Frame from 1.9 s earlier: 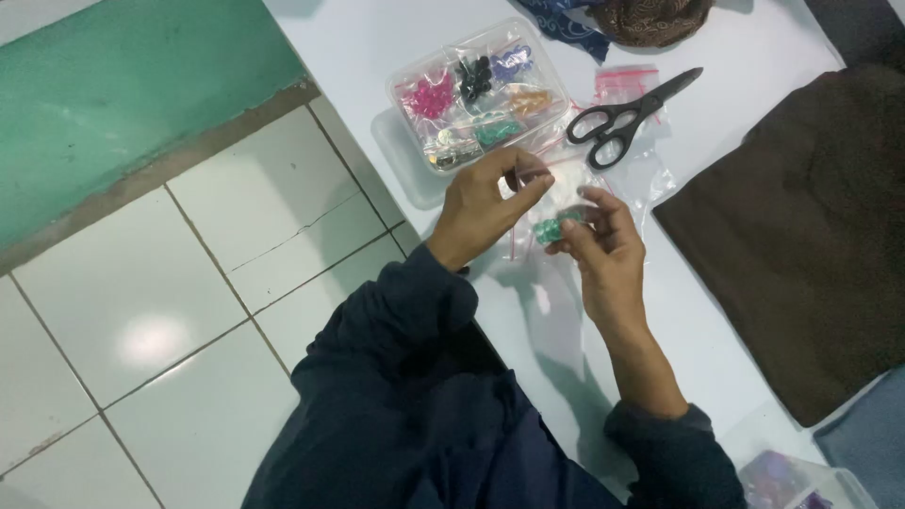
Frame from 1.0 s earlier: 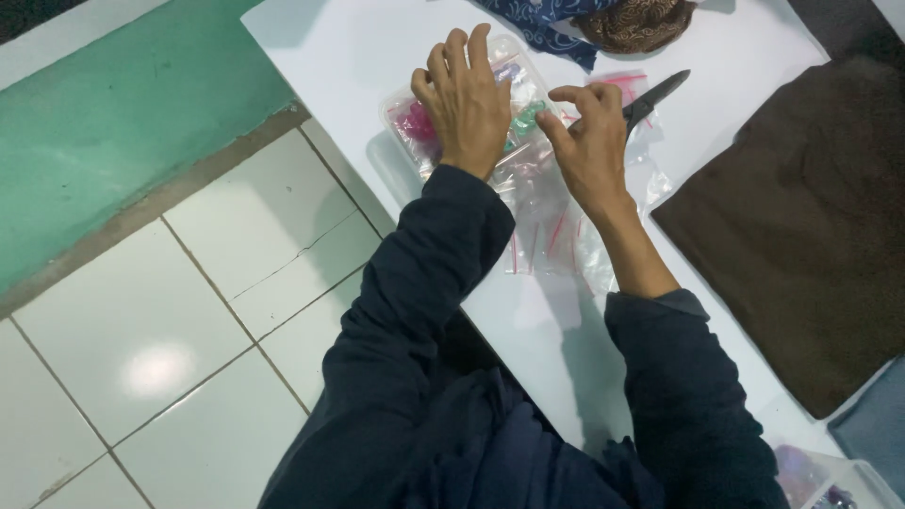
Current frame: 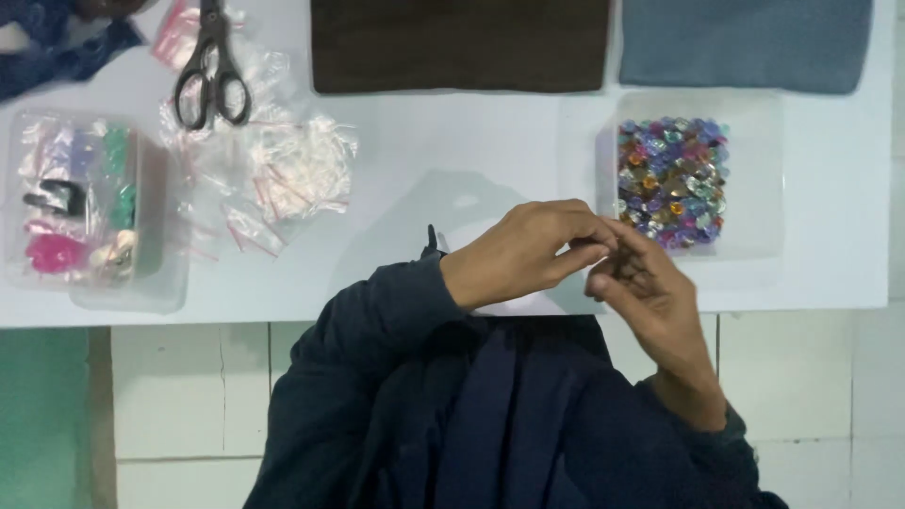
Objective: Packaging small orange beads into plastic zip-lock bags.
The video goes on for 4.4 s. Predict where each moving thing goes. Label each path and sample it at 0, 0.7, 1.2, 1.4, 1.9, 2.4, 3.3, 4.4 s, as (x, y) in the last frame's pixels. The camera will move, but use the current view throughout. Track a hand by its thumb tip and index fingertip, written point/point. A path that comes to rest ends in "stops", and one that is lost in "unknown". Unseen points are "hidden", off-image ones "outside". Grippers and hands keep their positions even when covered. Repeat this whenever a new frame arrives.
left hand: (604, 253)/(612, 248) (641, 172)/(640, 138) (690, 189)/(709, 149) (691, 184)/(718, 147) (628, 189)/(660, 126) (661, 195)/(689, 142) (675, 149)/(702, 150) (668, 176)/(661, 167)
right hand: (596, 282)/(607, 222) (714, 230)/(733, 145) (705, 194)/(715, 150) (723, 177)/(727, 150) (704, 232)/(723, 142) (704, 194)/(716, 144) (741, 176)/(737, 162) (662, 178)/(678, 165)

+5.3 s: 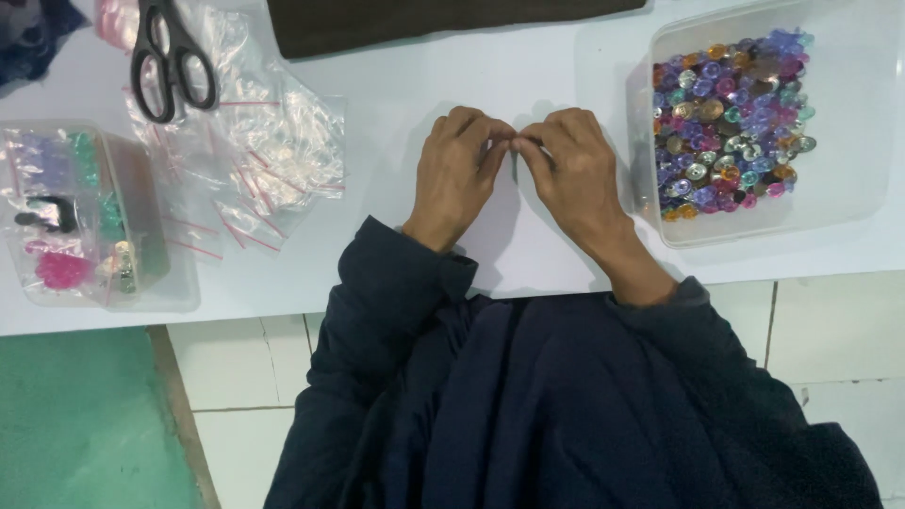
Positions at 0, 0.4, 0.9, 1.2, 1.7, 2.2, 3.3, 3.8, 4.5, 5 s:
left hand: (505, 142)/(510, 136) (633, 144)/(652, 127) (720, 153)/(719, 165) (717, 153)/(715, 164) (715, 159)/(711, 168) (715, 173)/(697, 170) (519, 137)/(521, 118) (705, 209)/(683, 207) (681, 176)/(693, 183) (710, 185)/(688, 183)
right hand: (514, 136)/(523, 134) (653, 169)/(657, 146) (786, 193)/(765, 184) (777, 189)/(758, 184) (757, 195)/(743, 170) (718, 181)/(723, 161) (542, 157)/(543, 134) (710, 225)/(711, 208) (728, 198)/(719, 194) (714, 183)/(702, 174)

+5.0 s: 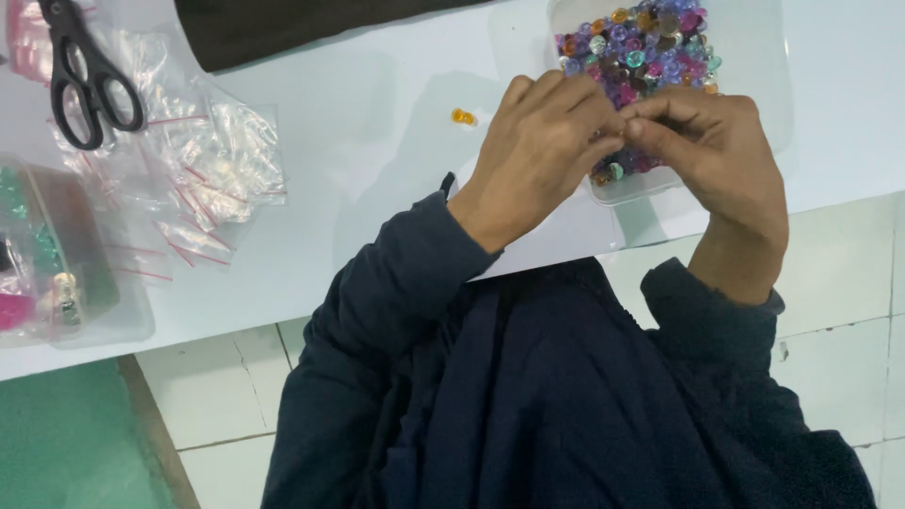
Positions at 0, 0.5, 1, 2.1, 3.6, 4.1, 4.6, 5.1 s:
small orange bead: hidden (467, 136) hidden (450, 107) stops
left hand: (620, 131)/(598, 132) (466, 139)/(456, 140) (451, 126)/(445, 106) (627, 141)/(621, 154) (441, 122)/(442, 106) (571, 133)/(563, 123) (615, 142)/(612, 161) (607, 128)/(610, 148)
right hand: (624, 130)/(613, 124) (467, 130)/(466, 122) (446, 102)/(441, 80) (635, 159)/(651, 167) (452, 128)/(455, 113) (600, 138)/(599, 129) (626, 156)/(632, 142) (622, 154)/(636, 149)

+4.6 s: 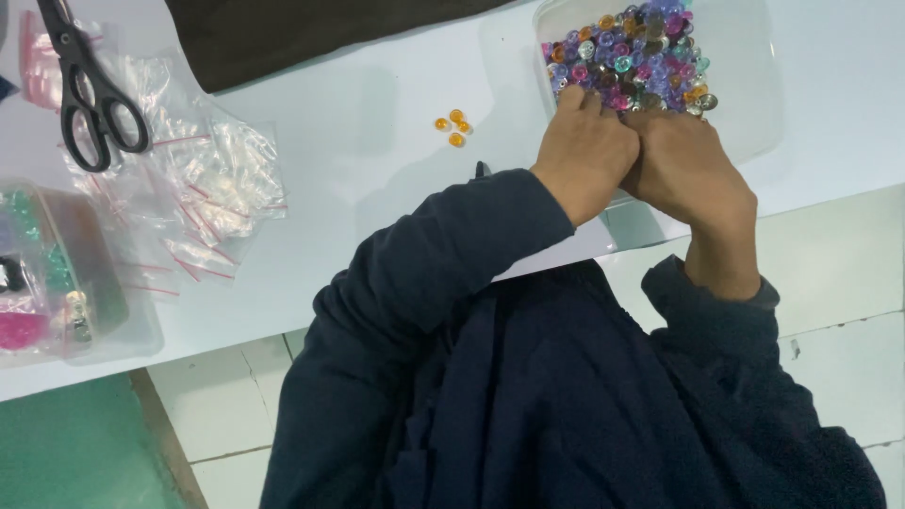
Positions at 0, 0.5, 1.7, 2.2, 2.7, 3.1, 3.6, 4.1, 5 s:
small orange bead: hidden hidden hidden hidden hidden hidden hidden (564, 136) (468, 119)
left hand: (611, 150)/(608, 169) (601, 136)/(606, 156) (461, 153)/(445, 114) (449, 105)/(443, 84) (603, 34)/(622, 42) (599, 45)/(609, 53) (595, 78)/(610, 84) (560, 144)/(555, 144) (460, 130)/(457, 109)
right hand: (621, 163)/(627, 150) (617, 162)/(631, 156) (470, 127)/(456, 109) (471, 162)/(451, 130) (666, 26)/(653, 46) (658, 47)/(638, 42) (640, 103)/(627, 87) (572, 144)/(563, 119) (467, 129)/(457, 93)

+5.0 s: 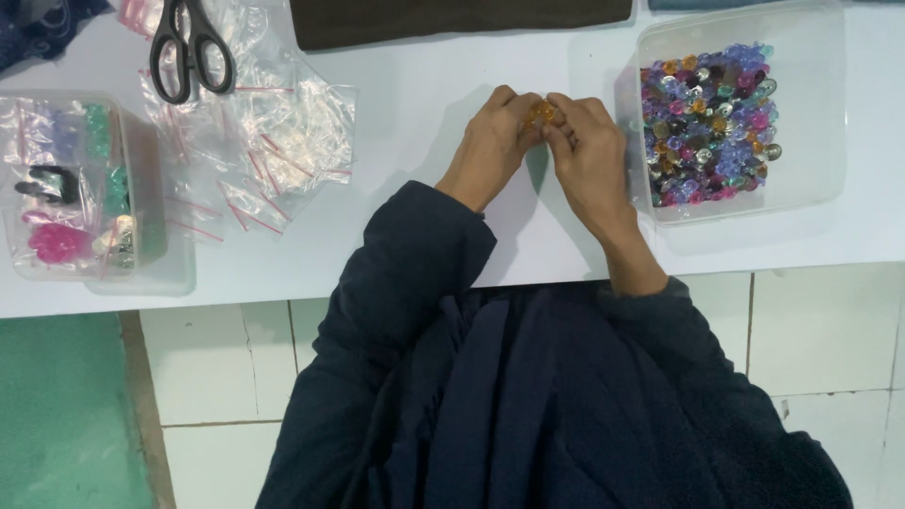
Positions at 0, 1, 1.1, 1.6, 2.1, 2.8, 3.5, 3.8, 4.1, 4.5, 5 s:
small orange bead: hidden hidden hidden (668, 123) (564, 113) (554, 124) (549, 115) stops
small orange bead: hidden hidden hidden hidden hidden hidden hidden hidden hidden (730, 115) (622, 130)
left hand: (541, 130)/(543, 109) (666, 124)/(662, 136) (665, 126)/(660, 135) (683, 125)/(680, 109) (549, 123)/(564, 115) (538, 138)/(539, 105) (694, 103)/(707, 102) (681, 93)/(688, 104) (717, 89)/(723, 83) (736, 115)/(740, 103) (595, 133)/(622, 117)
right hand: (551, 128)/(551, 93) (696, 151)/(694, 151) (692, 153)/(688, 150) (703, 132)/(694, 116) (577, 114)/(570, 98) (569, 118)/(554, 103) (776, 85)/(752, 68) (746, 114)/(717, 90) (750, 92)/(739, 81) (755, 126)/(752, 108) (624, 141)/(627, 128)

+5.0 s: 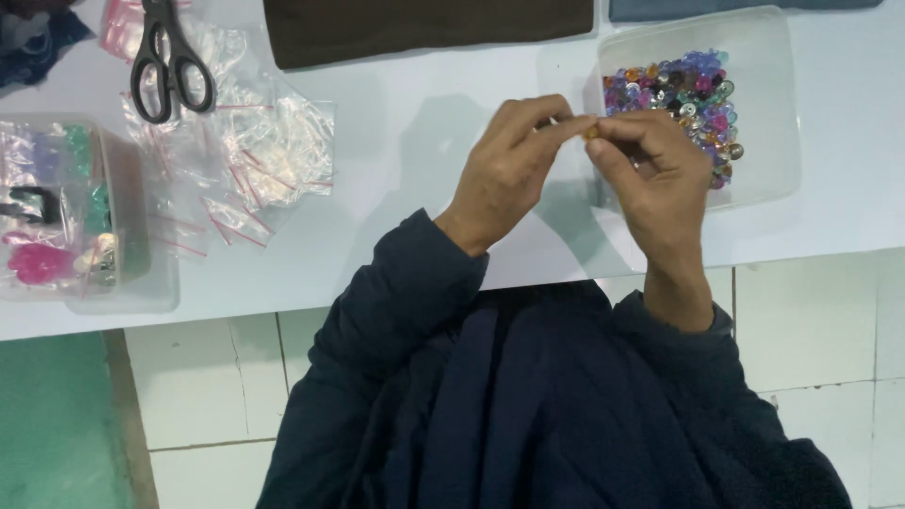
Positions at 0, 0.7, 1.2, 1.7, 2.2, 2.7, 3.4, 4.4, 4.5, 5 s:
small orange bead: (593, 130) (518, 136) stops
small orange bead: hidden hidden hidden hidden (672, 116) (527, 153) hidden (499, 144) stops
left hand: (564, 132)/(588, 115) (496, 146)/(498, 116) (660, 124)/(681, 106) (645, 132)/(662, 119) (672, 118)/(667, 135) (525, 154)/(513, 156) (495, 135)/(511, 106) (662, 172)/(684, 91) (665, 177)/(686, 94) (670, 161)/(677, 125)
right hand: (592, 138)/(593, 126) (516, 142)/(516, 118) (705, 109)/(699, 92) (709, 132)/(692, 115) (677, 126)/(690, 111) (521, 156)/(519, 142) (522, 162)/(515, 148) (745, 118)/(726, 78) (786, 110)/(755, 81) (714, 126)/(702, 128)

